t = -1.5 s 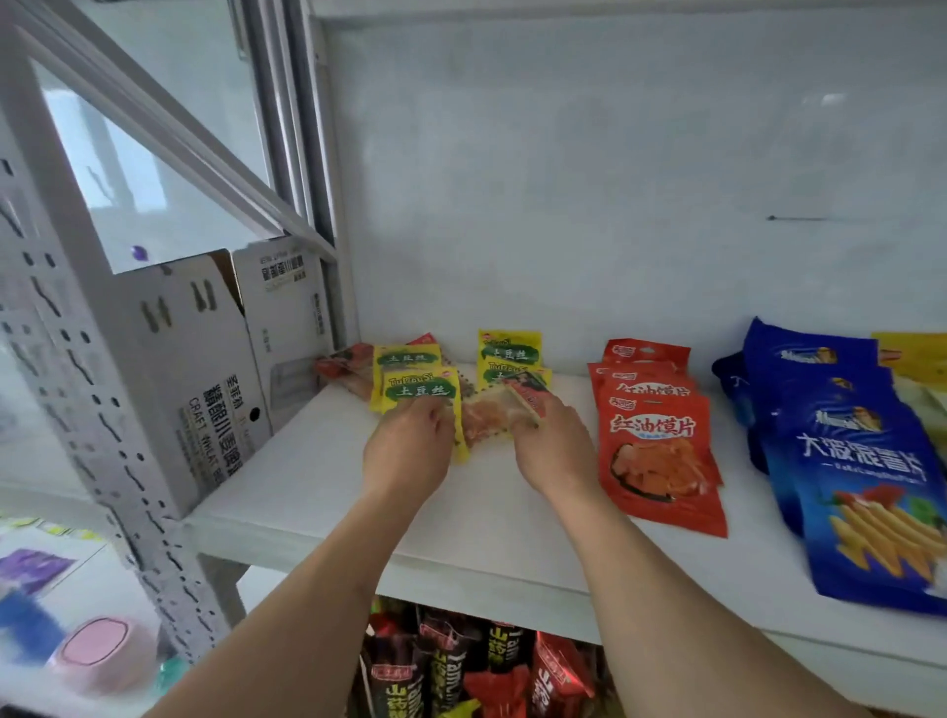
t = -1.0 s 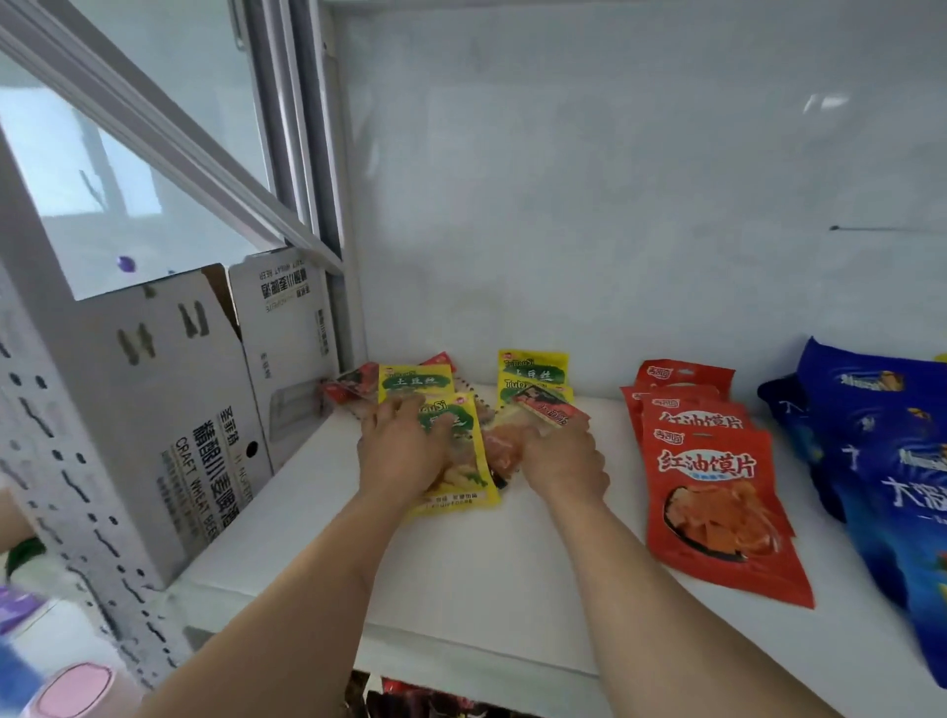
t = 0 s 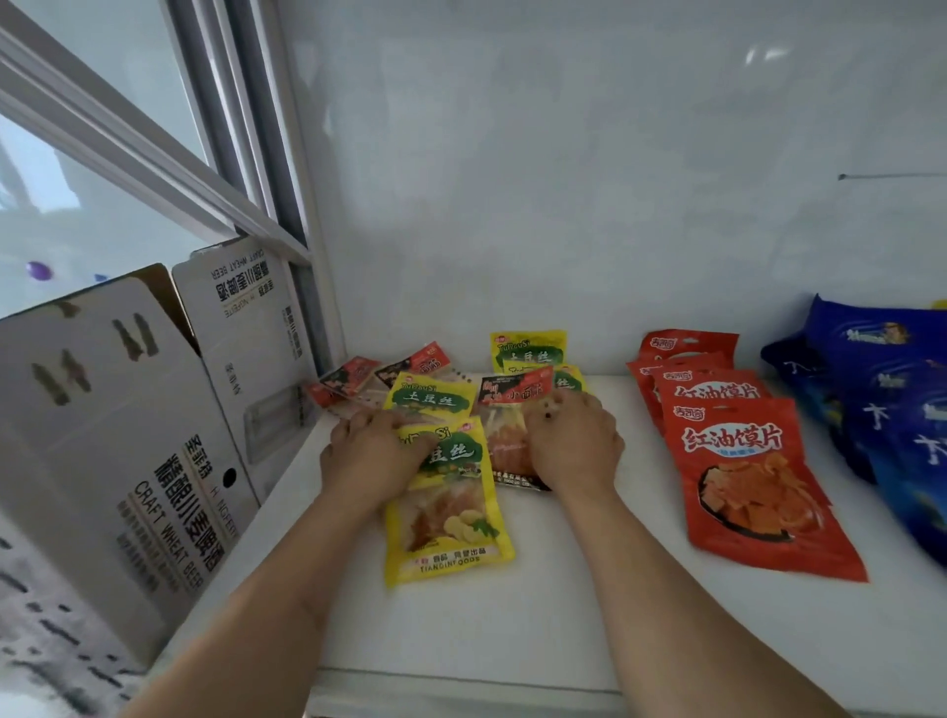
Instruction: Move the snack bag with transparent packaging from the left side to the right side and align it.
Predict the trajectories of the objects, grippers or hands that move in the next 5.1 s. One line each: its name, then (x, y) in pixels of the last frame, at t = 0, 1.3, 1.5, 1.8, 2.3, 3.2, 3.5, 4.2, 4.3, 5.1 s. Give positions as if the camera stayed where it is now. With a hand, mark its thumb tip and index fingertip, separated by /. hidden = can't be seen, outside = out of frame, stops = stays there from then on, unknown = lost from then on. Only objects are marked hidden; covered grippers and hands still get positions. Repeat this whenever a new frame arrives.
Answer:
yellow TuDouSi snack bag: (432, 403) (380, 450) (373, 462) (385, 471) stops
yellow TuDouSi snack bag: (568, 379) (453, 400) (446, 401) (446, 405) (470, 410) (430, 403) stops
transparent snack bag with red-black header: (513, 429) (521, 406) (513, 411) (526, 407) (541, 406) (529, 409) (526, 411) (525, 410) (530, 404) (521, 385)
transparent snack bag with red-black header: (422, 367) (422, 367) (422, 367) (422, 367) (422, 367) (438, 353) (448, 354) (448, 338) (437, 333) (419, 301)
left hand: (435, 429)/(398, 413) (370, 406)/(373, 416) (370, 416)/(366, 425) (386, 358)/(367, 357) (470, 412)/(456, 408) (393, 330)/(393, 328) (425, 361)/(429, 356) (426, 335)/(438, 334) (413, 322)/(426, 320) (407, 315)/(412, 301)
right hand: (538, 405)/(552, 398) (553, 392)/(551, 401) (541, 395)/(541, 403) (558, 391)/(557, 401) (581, 395)/(577, 402) (553, 392)/(565, 403) (546, 391)/(562, 404) (523, 417)/(545, 405) (524, 403)/(551, 396) (515, 386)/(539, 368)

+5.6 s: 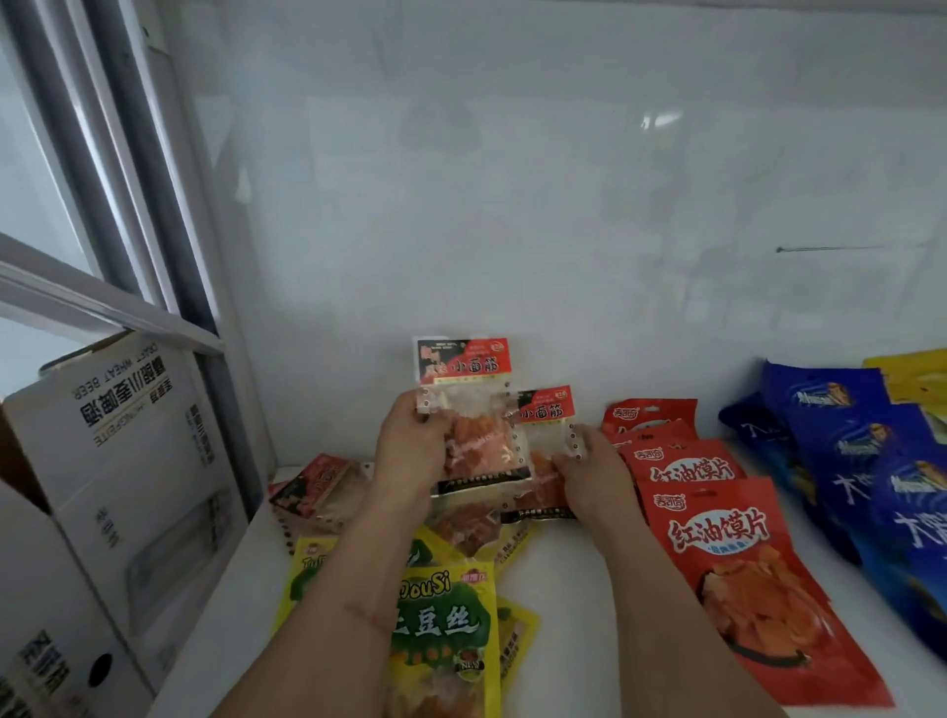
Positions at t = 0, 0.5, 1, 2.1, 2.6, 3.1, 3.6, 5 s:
yellow TuDouSi snack bag: (473, 530) (473, 530) (473, 530) (400, 487) (449, 469) (442, 457) (457, 506) (457, 506)
transparent snack bag with red-black header: (542, 456) (562, 437) (548, 407) (549, 421) stops
transparent snack bag with red-black header: (471, 415) (537, 451) (558, 477) (557, 510) stops
transparent snack bag with red-black header: (329, 496) (329, 496) (329, 496) (332, 494) (352, 495) (325, 449) (317, 407) (545, 446)
transparent snack bag with red-black header: (289, 515) (289, 515) (289, 515) hidden hidden (316, 517) (308, 498) (386, 429)
left hand: (446, 414)/(448, 397) (506, 455)/(516, 443) (530, 485)/(531, 472) (298, 476)/(258, 474) (335, 475)/(298, 472) (310, 452)/(307, 435) (306, 425)/(303, 401) (378, 431)/(382, 423)
right hand: (557, 451)/(560, 430) (598, 423)/(581, 430) (574, 445)/(575, 438) (396, 490)/(398, 467) (400, 483)/(413, 491) (389, 477)/(406, 464) (343, 463)/(395, 376) (567, 456)/(567, 467)

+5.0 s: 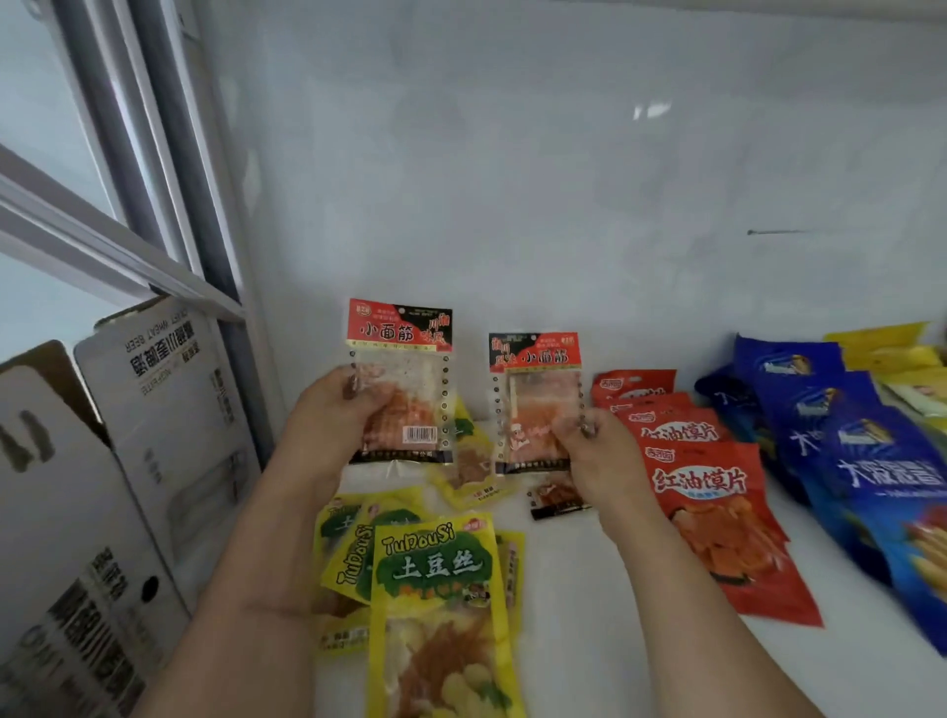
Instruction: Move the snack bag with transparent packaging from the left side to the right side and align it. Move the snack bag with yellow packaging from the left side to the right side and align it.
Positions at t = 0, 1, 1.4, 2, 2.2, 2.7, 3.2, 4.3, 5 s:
yellow TuDouSi snack bag: (377, 545) (377, 545) (377, 545) (377, 545) (434, 534) (414, 524) (382, 512) (355, 478) (341, 456)
yellow TuDouSi snack bag: (469, 462) (469, 462) (469, 462) (469, 462) (469, 462) (430, 445) (408, 456) (416, 451) (418, 436)
transparent snack bag with red-black header: (537, 403) (560, 461) stops
transparent snack bag with red-black header: (400, 382) (563, 574) (581, 570) (565, 576) (591, 550) stops
left hand: (390, 388)/(394, 381) (545, 567)/(523, 555) (567, 565)/(521, 516) (532, 526)/(497, 498) (430, 502)/(395, 480) (399, 502)/(332, 487) (360, 485)/(304, 469) (342, 465)/(351, 460) (322, 459)/(339, 455)
right hand: (557, 412)/(557, 422) (609, 475)/(619, 473) (582, 497)/(607, 473) (571, 482)/(579, 443) (513, 466)/(517, 428) (432, 458)/(437, 461) (422, 461)/(452, 441) (396, 452)/(468, 419) (367, 443)/(434, 430)

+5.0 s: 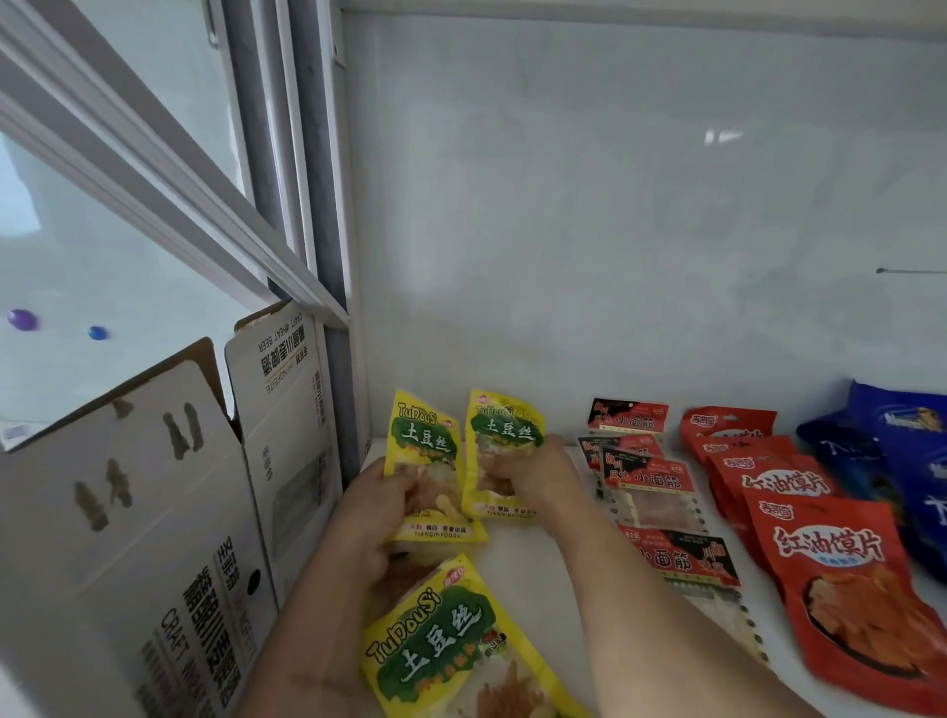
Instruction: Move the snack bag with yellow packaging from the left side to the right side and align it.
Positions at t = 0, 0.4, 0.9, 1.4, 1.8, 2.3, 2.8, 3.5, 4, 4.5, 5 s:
yellow TuDouSi snack bag: (466, 666) (466, 666) (466, 666) (466, 666) (466, 666) (466, 666) (472, 692) outside outside (349, 715) (350, 710)
yellow TuDouSi snack bag: (397, 577) (397, 577) (397, 577) (397, 577) (397, 577) (397, 577) (397, 577) (397, 577) (404, 569) (420, 615) (440, 663)
yellow TuDouSi snack bag: (429, 469) (408, 466) (415, 464) (471, 462) (504, 497) stops
yellow TuDouSi snack bag: (503, 456) (520, 441) (501, 450) (517, 449) (486, 427) stops
left hand: (413, 470)/(430, 468) (394, 467)/(408, 466) (410, 467)/(411, 461) (467, 467)/(465, 453) (507, 493)/(474, 491) (473, 467)/(429, 458) (403, 556)/(334, 548) outside/(319, 647) outside/(299, 645) outside/(293, 645) outside/(317, 658)
right hand: (458, 459)/(517, 451) (498, 454)/(504, 443) (503, 468)/(504, 457) (551, 438)/(547, 438) (497, 456)/(522, 452) (496, 453)/(528, 445) (488, 519)/(504, 524) (463, 581)/(471, 583) (424, 550)/(449, 576) (471, 587)/(463, 599) (412, 643)/(429, 667)

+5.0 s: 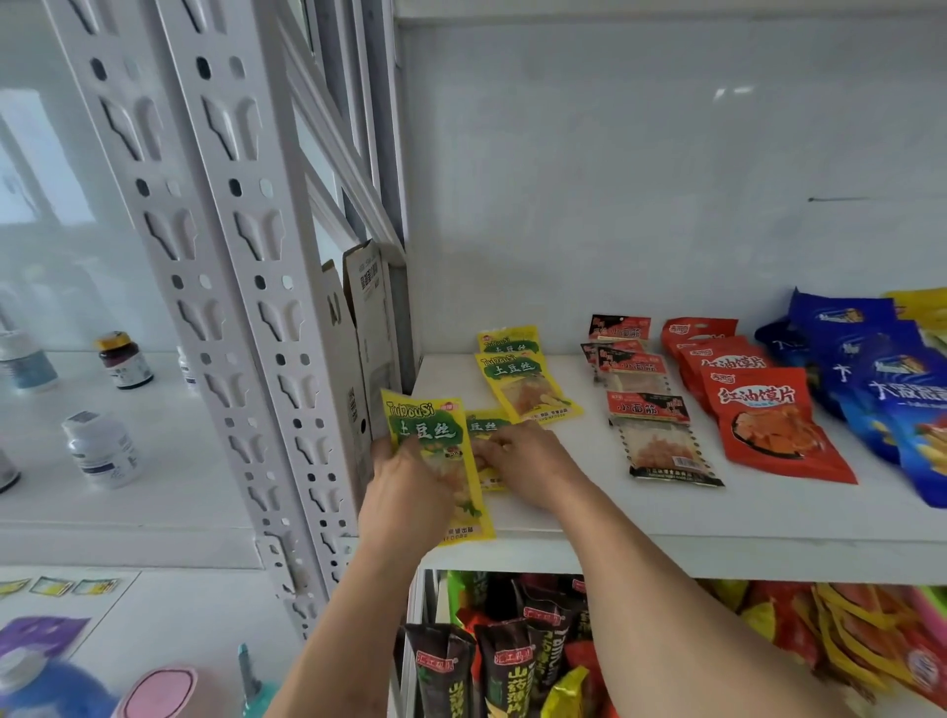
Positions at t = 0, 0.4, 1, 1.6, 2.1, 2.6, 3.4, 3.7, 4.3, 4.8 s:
yellow TuDouSi snack bag: (440, 469) (427, 460) (430, 421) (490, 430) (514, 438) (527, 447) (527, 452) (532, 448) (534, 435) (537, 427)
yellow TuDouSi snack bag: (490, 449) (488, 455) (517, 423) (538, 416) (536, 405) (517, 378) stops
yellow TuDouSi snack bag: (525, 388) (525, 388) (525, 388) (525, 388) (525, 388) (525, 388) (525, 388) (514, 362) (501, 359) (513, 350)
left hand: (434, 478)/(419, 440) (428, 470)/(416, 419) (426, 429)/(417, 384) (471, 436)/(469, 404) (492, 441)/(481, 410) (511, 425)/(479, 406) (510, 392)/(482, 387) (514, 387)/(471, 366) (565, 427)/(524, 396) (568, 420)/(529, 386)
right hand: (472, 438)/(482, 462) (486, 458)/(520, 439) (518, 424)/(521, 428) (543, 406)/(560, 408) (552, 398)/(557, 405) (544, 392)/(554, 398) (532, 366)/(556, 367) (527, 352)/(551, 347) (493, 344)/(502, 345) (521, 307)/(527, 329)

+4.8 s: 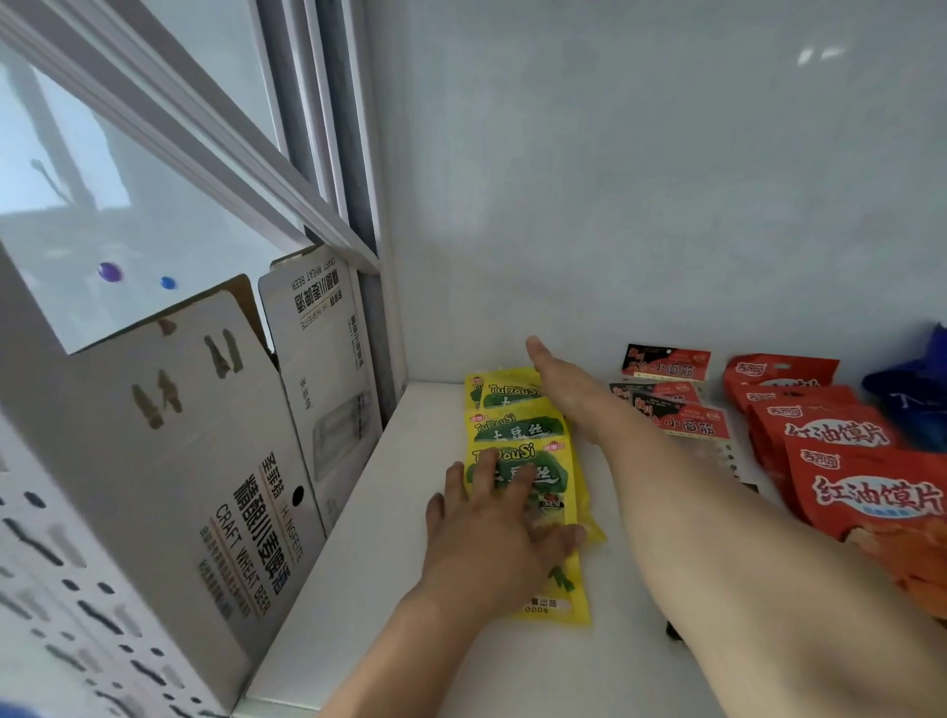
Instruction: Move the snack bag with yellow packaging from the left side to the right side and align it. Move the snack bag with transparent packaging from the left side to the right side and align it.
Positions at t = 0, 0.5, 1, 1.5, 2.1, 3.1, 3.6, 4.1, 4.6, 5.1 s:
yellow TuDouSi snack bag: (528, 533) (521, 533) (520, 540) (520, 539) (524, 540) (522, 531) (517, 519) (502, 521) stops
yellow TuDouSi snack bag: (512, 397) (517, 395) (514, 398) (512, 400) (506, 396) (491, 401) (516, 399) stops
yellow TuDouSi snack bag: (496, 379) (506, 375) (523, 379) stops
transparent snack bag with red-black header: (664, 366) (664, 366) (664, 366) (664, 366) (664, 366) (664, 366) (645, 363) (675, 367) stops
transparent snack bag with red-black header: (688, 428) (688, 428) (688, 428) (688, 428) (688, 428) (688, 428) (688, 428) (680, 437) (669, 419) (657, 406)
transparent snack bag with red-black header: (722, 548) (722, 548) (722, 548) (722, 548) (722, 548) (722, 548) (722, 548) (714, 566) (705, 536) (691, 501)
left hand: (578, 520)/(528, 452) (491, 374)/(454, 393) (472, 346)/(466, 370) (505, 409)/(466, 397) (530, 457)/(492, 409) (555, 524)/(534, 469) (594, 489)/(544, 423) (704, 503)/(629, 446) (687, 470)/(617, 414) (672, 441)/(615, 414)
right hand: (527, 335)/(538, 359) (554, 340)/(564, 361) (564, 336)/(572, 359) (572, 386)/(572, 391) (528, 375)/(553, 368) (496, 392)/(515, 386) (637, 357)/(654, 347) (762, 423)/(698, 436) (754, 391)/(713, 392) (728, 380)/(690, 393)

